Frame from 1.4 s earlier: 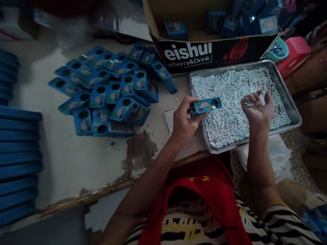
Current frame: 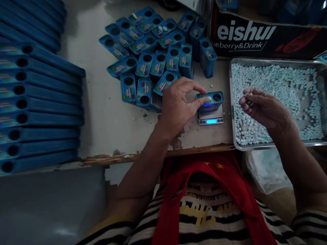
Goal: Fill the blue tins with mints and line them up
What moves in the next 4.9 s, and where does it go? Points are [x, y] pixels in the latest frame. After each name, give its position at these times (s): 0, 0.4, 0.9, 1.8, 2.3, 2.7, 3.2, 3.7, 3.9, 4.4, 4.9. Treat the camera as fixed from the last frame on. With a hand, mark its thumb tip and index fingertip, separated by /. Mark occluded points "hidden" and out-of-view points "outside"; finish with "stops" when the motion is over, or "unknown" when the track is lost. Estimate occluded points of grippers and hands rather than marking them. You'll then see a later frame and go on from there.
left hand: [211, 97]/[206, 94] [210, 99]/[209, 98] [209, 94]/[211, 96] [181, 102]/[180, 92] [186, 106]/[188, 105] [185, 112]/[186, 111] [196, 117]/[189, 97] [185, 121]/[182, 103] [184, 120]/[181, 102] [187, 118]/[186, 101] [212, 108]/[216, 91]
right hand: [242, 93]/[247, 91] [242, 95]/[243, 94] [254, 95]/[256, 95] [220, 93]/[211, 96] [240, 115]/[244, 96] [257, 101]/[259, 106] [252, 89]/[252, 95] [221, 98]/[217, 98] [218, 101]/[214, 96] [252, 99]/[254, 96] [242, 78]/[242, 72]

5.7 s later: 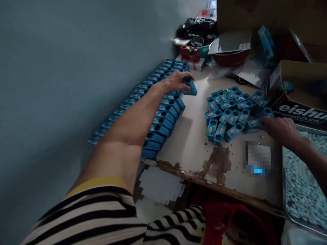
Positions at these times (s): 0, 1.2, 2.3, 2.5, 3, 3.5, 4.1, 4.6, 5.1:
blue mint tin: [189, 86] [190, 103] stops
blue mint tin: [254, 125] [271, 160] [271, 160] [271, 160] [299, 167] [306, 169] [268, 157] stops
left hand: [191, 88]/[194, 79] [209, 161]/[215, 156] [244, 163]/[247, 148] [253, 166]/[250, 142] [290, 169]/[290, 156] [297, 173]/[297, 160] [262, 163]/[256, 143] [241, 164]/[235, 143] [238, 165]/[235, 145]
right hand: [262, 128]/[266, 127] [288, 197]/[285, 178] outside/[323, 171] [321, 160]/outside outside outside [305, 164]/[305, 162] [291, 155]/[294, 155] [288, 151]/[291, 156]

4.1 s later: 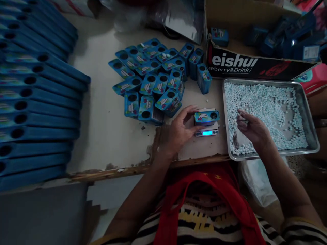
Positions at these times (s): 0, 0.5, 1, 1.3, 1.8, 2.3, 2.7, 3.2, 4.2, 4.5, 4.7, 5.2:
blue mint tin: [206, 118] [206, 118] [206, 118] [206, 118] [206, 118] [206, 118] [206, 118] [206, 118] [67, 59] stops
left hand: [205, 125]/[196, 108] [179, 135]/[167, 114] [181, 137]/[173, 117] [184, 137]/[179, 119] [182, 136]/[180, 120] [182, 137]/[180, 121] [186, 138]/[184, 121] [204, 116]/[204, 115] [183, 120]/[182, 119] [192, 122]/[189, 113] [194, 128]/[189, 108] [200, 127]/[193, 110]
right hand: [238, 114]/[240, 112] [220, 109]/[225, 108] [216, 105]/[221, 109] [212, 112]/[216, 113] [219, 117]/[213, 118] [213, 117]/[216, 114] [228, 103]/[233, 108] [217, 113]/[217, 113] [223, 108]/[226, 105] [235, 120]/[240, 120] [228, 116]/[233, 115] [216, 106]/[217, 108]

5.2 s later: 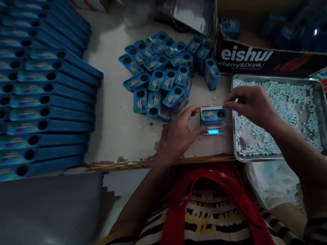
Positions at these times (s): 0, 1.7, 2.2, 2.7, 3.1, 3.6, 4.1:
blue mint tin: [212, 72] [212, 72] [212, 72] [212, 72] [215, 115] [226, 113] [222, 118]
right hand: [224, 104]/[225, 105] [251, 132]/[261, 114] [253, 116]/[254, 116] unknown

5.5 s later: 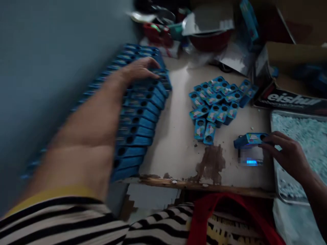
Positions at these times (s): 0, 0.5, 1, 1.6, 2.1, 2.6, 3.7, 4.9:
blue mint tin: [252, 140] [258, 150] [256, 147] [256, 147] [281, 151] [293, 154] [256, 146] [257, 146]
right hand: [259, 143]/[258, 144] [274, 156]/[272, 149] [271, 158]/[270, 142] [308, 146]/[307, 150] outside outside [303, 150]/[300, 151] [292, 151]/[292, 148]

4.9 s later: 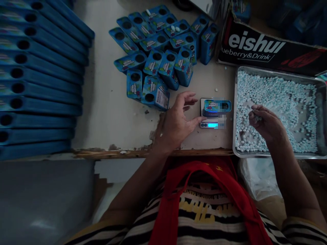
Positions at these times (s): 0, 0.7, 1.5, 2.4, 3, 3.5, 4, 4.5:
blue mint tin: [217, 108] [244, 95] [233, 105] [213, 107] [213, 107] [213, 107] [98, 28] outside
blue mint tin: [184, 66] [184, 66] [184, 66] [184, 66] [184, 66] [184, 66] [184, 66] [195, 77]
left hand: [203, 118]/[194, 95] [243, 114]/[250, 117] [228, 107]/[227, 96] [182, 124]/[169, 99] [185, 127]/[178, 106] [197, 119]/[195, 101] [110, 49]/outside outside
right hand: [252, 111]/[253, 108] [253, 102]/[244, 105] [247, 107]/[249, 108] [226, 96]/[233, 100] [230, 103]/[231, 98] [227, 96]/[230, 96] [200, 65]/[196, 60] [204, 76]/[206, 76]

